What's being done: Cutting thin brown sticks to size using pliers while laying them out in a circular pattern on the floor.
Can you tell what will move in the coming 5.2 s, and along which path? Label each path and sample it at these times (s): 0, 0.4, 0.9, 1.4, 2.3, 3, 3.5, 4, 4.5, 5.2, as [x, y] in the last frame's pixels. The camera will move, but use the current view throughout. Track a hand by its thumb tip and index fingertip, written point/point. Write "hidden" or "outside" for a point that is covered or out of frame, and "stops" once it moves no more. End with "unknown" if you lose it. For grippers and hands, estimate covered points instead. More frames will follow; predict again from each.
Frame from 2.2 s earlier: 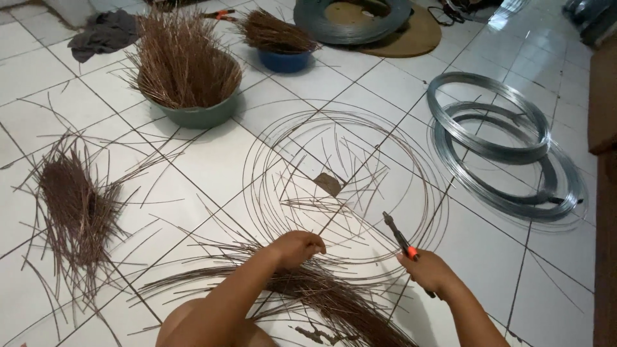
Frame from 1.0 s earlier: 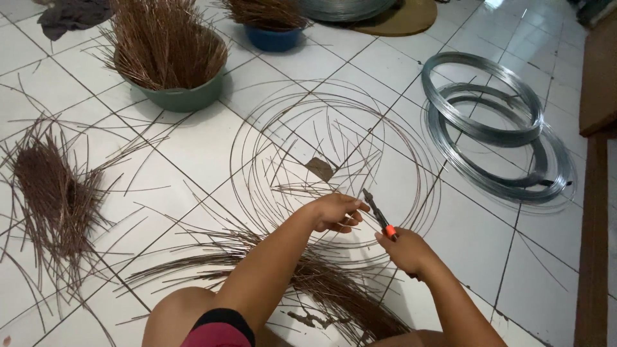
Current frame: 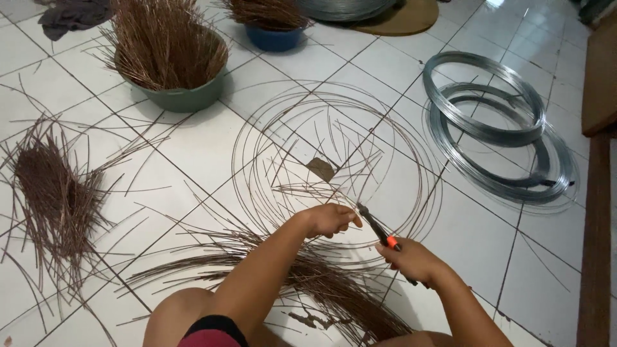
black cutting pliers with orange grips: [387, 239] [378, 240] [384, 245] [415, 229] [412, 222] [444, 186] [450, 182] [384, 219] [325, 244] [333, 236]
loose coil of thin brown wire: [335, 170] [336, 167] [335, 165] [336, 167] [335, 169] [332, 171] [328, 169] [329, 169] [348, 172] [357, 174]
left hand: [354, 214]/[358, 228] [347, 197]/[352, 195] [367, 201]/[372, 207] [369, 209]/[372, 210] [372, 215]/[373, 213] [246, 210]/[228, 200] [243, 198]/[243, 199] [250, 184]/[255, 183] [245, 177]/[248, 174] [234, 163]/[239, 159]
right hand: [378, 247]/[386, 261] [370, 252]/[381, 263] [374, 253]/[387, 268] [405, 239]/[409, 252] [402, 234]/[411, 245] [431, 193]/[438, 215] [438, 187]/[445, 212] [374, 233]/[380, 239] [315, 255]/[318, 261] [322, 252]/[327, 254]

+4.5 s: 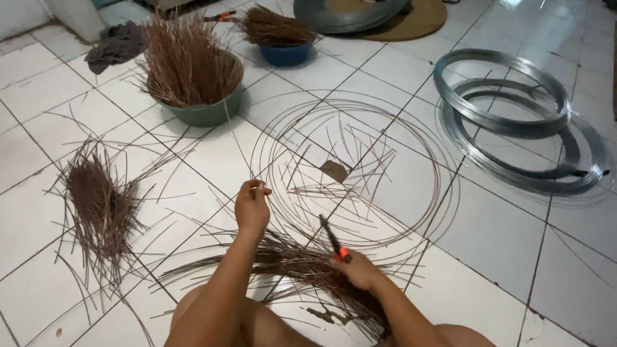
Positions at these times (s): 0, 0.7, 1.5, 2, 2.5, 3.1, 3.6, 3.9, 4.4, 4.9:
black cutting pliers with orange grips: [339, 249] [347, 241] [385, 225] [409, 207] [400, 211] [473, 220] [453, 208] [482, 216] [478, 205] [541, 214]
left hand: [260, 187]/[263, 184] [250, 174]/[254, 171] [266, 190]/[271, 188] [347, 208]/[346, 212] [280, 182]/[282, 182] [291, 196]/[290, 205] [305, 204]/[300, 219] [305, 199]/[296, 215] [245, 161]/[240, 145] [266, 174]/[246, 150]
right hand: [330, 259]/[334, 265] [336, 256]/[343, 259] [379, 225]/[374, 230] [402, 205]/[393, 207] [390, 214]/[381, 218] [442, 242]/[433, 218] [435, 211]/[433, 207] [450, 227]/[454, 209] [450, 214]/[450, 204] [499, 216]/[513, 207]

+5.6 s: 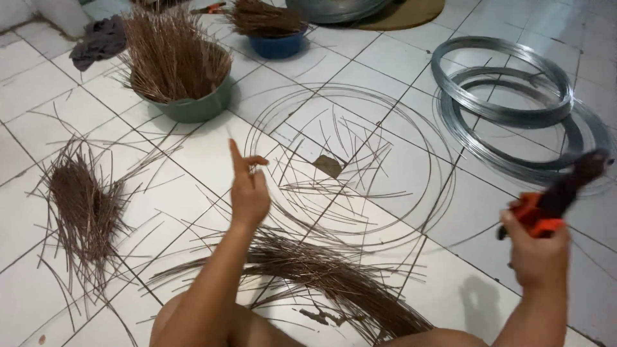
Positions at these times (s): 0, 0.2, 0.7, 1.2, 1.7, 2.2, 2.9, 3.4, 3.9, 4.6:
black cutting pliers with orange grips: [548, 206] [537, 203] [512, 211] [451, 204] [517, 198] [420, 200] [399, 208] [403, 212] [406, 211] [393, 224]
left hand: [258, 173]/[230, 139] [285, 188]/[264, 150] [286, 192]/[286, 172] [368, 202]/[369, 202] [323, 219]/[317, 220] [357, 229]/[348, 226] [344, 236]/[330, 219] [329, 219]/[336, 220] [322, 233]/[327, 236] [327, 218]/[331, 221]
right hand: [506, 215]/[525, 200] [498, 211]/[509, 196] [490, 215]/[492, 214] [422, 212]/[427, 200] [488, 197]/[497, 195] [397, 208]/[404, 207] [381, 214]/[386, 214] [384, 221]/[392, 218] [387, 222]/[395, 221] [379, 234]/[382, 231]

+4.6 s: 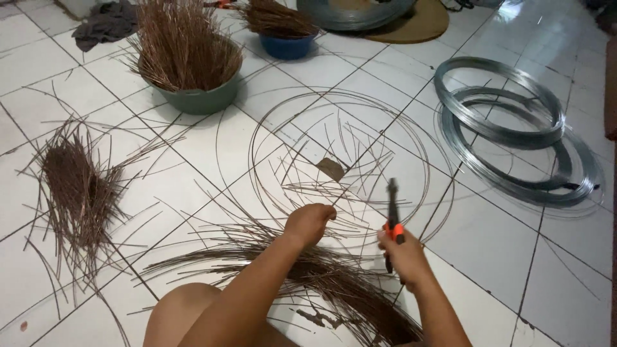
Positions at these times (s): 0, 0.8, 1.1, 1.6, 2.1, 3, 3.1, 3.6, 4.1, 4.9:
black cutting pliers with orange grips: [393, 225] [362, 239] [361, 240] [350, 249] [363, 237] [355, 252] [355, 254] [367, 261] [441, 227] [412, 225]
loose coil of thin brown wire: [344, 171] [344, 169] [343, 168] [345, 169] [344, 166] [339, 170] [336, 171] stops
left hand: [329, 214]/[332, 218] [333, 209]/[336, 212] [332, 206]/[335, 208] [367, 204]/[372, 202] [349, 188]/[355, 187] [353, 206]/[354, 211] [348, 207]/[352, 212] [337, 201]/[340, 206] [297, 221]/[301, 224] [307, 226]/[313, 229]
right hand: [380, 233]/[381, 231] [354, 251]/[355, 255] [352, 253]/[357, 256] [344, 262]/[351, 258] [356, 253]/[363, 250] [349, 268]/[355, 274] [350, 269]/[357, 272] [384, 278]/[377, 273] [424, 226]/[422, 228] [398, 222]/[392, 230]

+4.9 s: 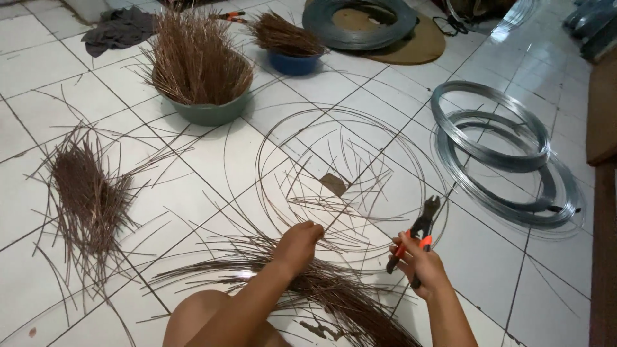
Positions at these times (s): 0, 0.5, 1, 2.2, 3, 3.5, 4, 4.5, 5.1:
black cutting pliers with orange grips: [416, 237] [418, 224] [408, 233] [409, 240] [384, 249] [357, 267] [355, 264] [353, 260] [358, 261]
left hand: [317, 235]/[321, 238] [330, 248]/[333, 249] [355, 244]/[350, 244] [344, 250]/[354, 249] [331, 235]/[336, 234] [329, 232]/[330, 233] [329, 234]/[331, 234] [327, 231]/[330, 229] [330, 231]/[333, 228]
right hand: [404, 234]/[397, 241] [398, 228]/[404, 229] [388, 236]/[395, 235] [392, 243]/[398, 242] [372, 259]/[374, 255] [352, 279]/[353, 284] [349, 275]/[349, 280] [344, 273]/[351, 279] [351, 273]/[356, 280]

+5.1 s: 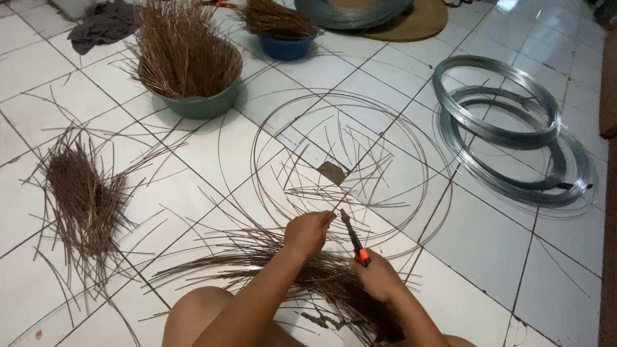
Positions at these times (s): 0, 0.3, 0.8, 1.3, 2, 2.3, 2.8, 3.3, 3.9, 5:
black cutting pliers with orange grips: [360, 251] [352, 258] [343, 266] [338, 272] [380, 247] [389, 244] [371, 252] [370, 252] [361, 259] [366, 257]
left hand: [329, 221]/[332, 218] [347, 199]/[349, 199] [369, 189]/[373, 194] [368, 186]/[375, 194] [359, 189]/[362, 195] [346, 212]/[349, 221] [345, 220]/[345, 221] [344, 221]/[345, 221] [367, 216]/[367, 217] [361, 209]/[360, 208]
right hand: [353, 263]/[357, 270] [349, 271]/[355, 274] [347, 280]/[349, 275] [342, 288]/[345, 283] [379, 260]/[384, 257] [381, 255]/[381, 258] [363, 260]/[368, 271] [363, 262]/[368, 271] [359, 273]/[363, 273] [378, 269]/[371, 264]

